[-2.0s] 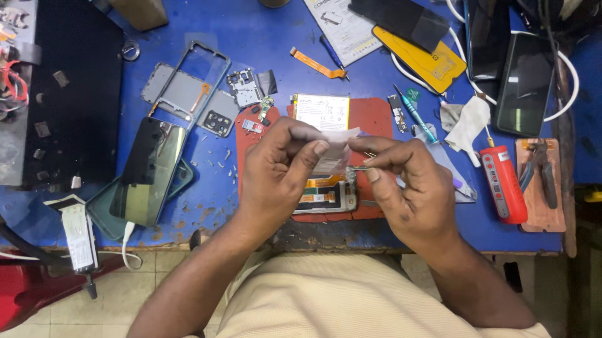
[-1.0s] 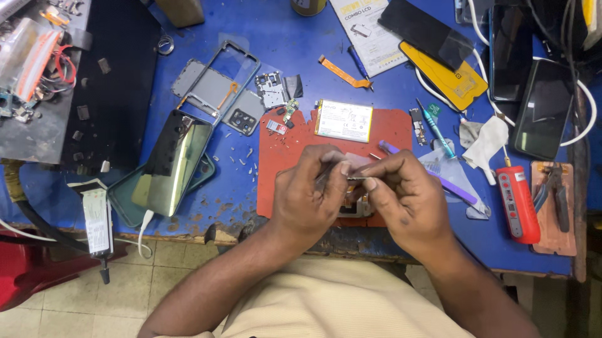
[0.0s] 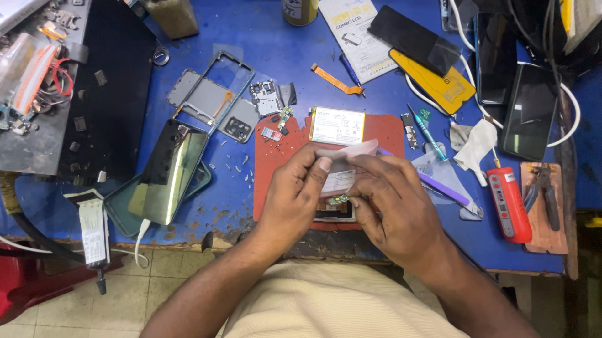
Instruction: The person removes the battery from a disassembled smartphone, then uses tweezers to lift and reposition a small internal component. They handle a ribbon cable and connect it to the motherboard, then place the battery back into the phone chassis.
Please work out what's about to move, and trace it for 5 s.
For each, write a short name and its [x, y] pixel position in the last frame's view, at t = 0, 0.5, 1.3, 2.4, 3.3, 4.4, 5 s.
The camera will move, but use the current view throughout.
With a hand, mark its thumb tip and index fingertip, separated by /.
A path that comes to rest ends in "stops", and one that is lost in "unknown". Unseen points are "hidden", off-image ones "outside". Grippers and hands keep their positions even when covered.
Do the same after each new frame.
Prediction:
small clear plastic bag: [344, 165] [342, 161] [348, 173] [348, 181] [354, 196] [344, 208] [287, 169]
small green circuit board: [338, 199] [335, 207] [344, 191] hidden [371, 198] [362, 211] [300, 171]
left hand: [327, 162]/[341, 161] [325, 168]/[338, 165] [334, 174]/[345, 169] [320, 167]/[331, 164] [344, 186]/[344, 188] [311, 207]/[319, 196] [254, 171]/[262, 154]
right hand: [354, 201]/[357, 188] [354, 209]/[354, 196] [360, 189]/[367, 182] [367, 190]/[375, 171] [388, 186]/[383, 183] [381, 199]/[372, 188] [383, 188]/[394, 188]

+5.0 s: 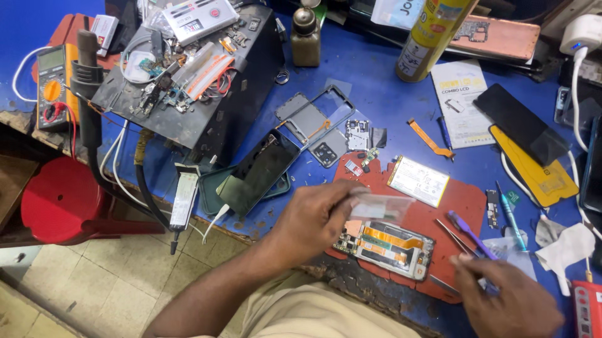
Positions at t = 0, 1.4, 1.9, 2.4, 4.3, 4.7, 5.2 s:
small clear plastic bag: [381, 207] [369, 58] stops
left hand: [351, 200]/[362, 188] [257, 56]/[245, 48] unknown
right hand: [454, 254]/[464, 258] [425, 272]/[448, 280] [429, 272]/[451, 285] [429, 275]/[447, 286] [435, 273]/[455, 289] [438, 266]/[456, 276] [440, 266]/[458, 276]

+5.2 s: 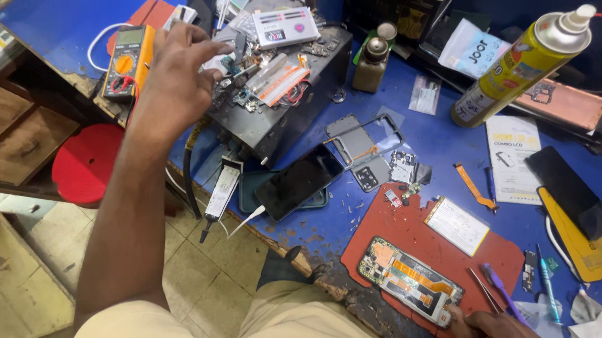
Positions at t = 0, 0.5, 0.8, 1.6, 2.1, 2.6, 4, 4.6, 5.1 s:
teal circuit board: [229, 66] hidden hidden [227, 60] [209, 38] [260, 70] [234, 69] stops
left hand: [216, 71]/[227, 47] [247, 102]/[267, 89] [253, 98]/[260, 74] [216, 64]/[219, 47] [189, 36]/[191, 31] [241, 64]/[243, 49] [188, 94]/[196, 93] [357, 291]/[376, 282] [364, 293]/[383, 284]
right hand: [453, 314]/[469, 329] [449, 322]/[467, 337] [447, 321]/outside [448, 321]/outside [444, 326]/outside [446, 328]/outside [449, 325]/outside outside outside

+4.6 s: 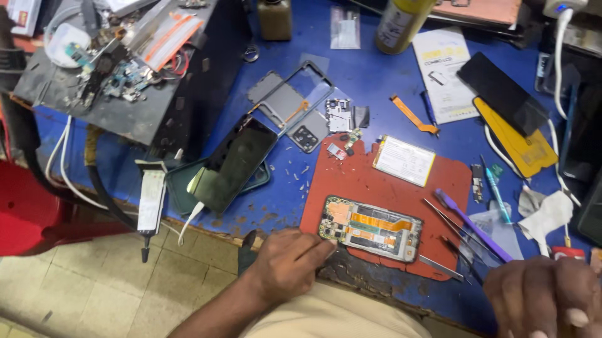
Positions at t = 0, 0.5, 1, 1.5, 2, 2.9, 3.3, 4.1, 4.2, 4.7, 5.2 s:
opened phone chassis with orange ribbon cable: [371, 229] [371, 229] [371, 229] [376, 231] [373, 240] [377, 222] [374, 223] [386, 230] stops
glossy black smartphone: [232, 163] [232, 163] [232, 163] [232, 163] [232, 163] [232, 163] [232, 163] [255, 158] [256, 158] [253, 159] [250, 162]
left hand: [317, 258]/[331, 245] [324, 258]/[338, 245] [330, 247]/[344, 225] [350, 252]/[361, 199] [358, 261]/[356, 209] [359, 209]/[358, 197] [353, 211]/[350, 202] [261, 180]/[244, 138] [264, 179]/[244, 135] [266, 181]/[233, 126] [261, 185]/[228, 132]
right hand: [471, 260]/[488, 252] [465, 265]/[469, 263] [450, 256]/[449, 252] [448, 250]/[453, 244] [417, 263]/[423, 246] [421, 253]/[417, 232] [420, 250]/[422, 232] [412, 258]/[413, 247] [411, 259]/[412, 248] [411, 264]/[411, 251] [413, 264]/[413, 253]

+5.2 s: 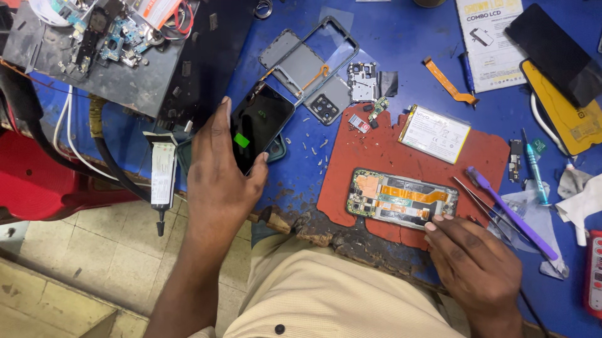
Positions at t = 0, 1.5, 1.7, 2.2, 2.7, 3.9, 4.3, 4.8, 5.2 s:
left hand: [263, 156]/[221, 98] [271, 150]/[244, 105] [274, 151]/[248, 112] [272, 152]/[249, 115] [272, 151]/[250, 122] [273, 150]/[250, 131] stops
right hand: [430, 235]/[431, 224] [435, 234]/[438, 222] [438, 234]/[444, 223] [441, 238]/[448, 224] [441, 237]/[448, 223] [443, 237]/[451, 226] stops

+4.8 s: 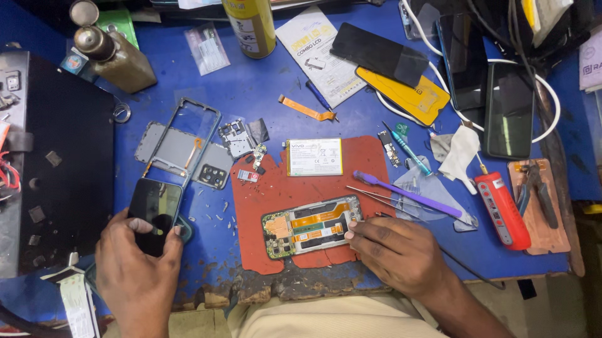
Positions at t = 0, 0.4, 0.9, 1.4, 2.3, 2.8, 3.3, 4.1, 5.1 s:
glossy black smartphone: [152, 219] [153, 219] [152, 219] [144, 221] [135, 222] hidden hidden hidden hidden
yellow spray can: [250, 26] [250, 26] [250, 26] [250, 26] [250, 26] outside [141, 1] outside outside
left hand: [178, 232]/[141, 228] [177, 233]/[141, 229] [177, 230]/[143, 228] [170, 233]/[133, 230] [271, 77]/[210, 22] outside [189, 18]/outside [255, 27]/outside outside
right hand: [352, 250]/[353, 239] [353, 250]/[354, 238] [356, 251]/[354, 238] [352, 252]/[351, 237] [363, 261]/[361, 251] [371, 261]/[369, 252] [371, 259]/[370, 248] [376, 256]/[375, 248] [376, 253]/[374, 244]

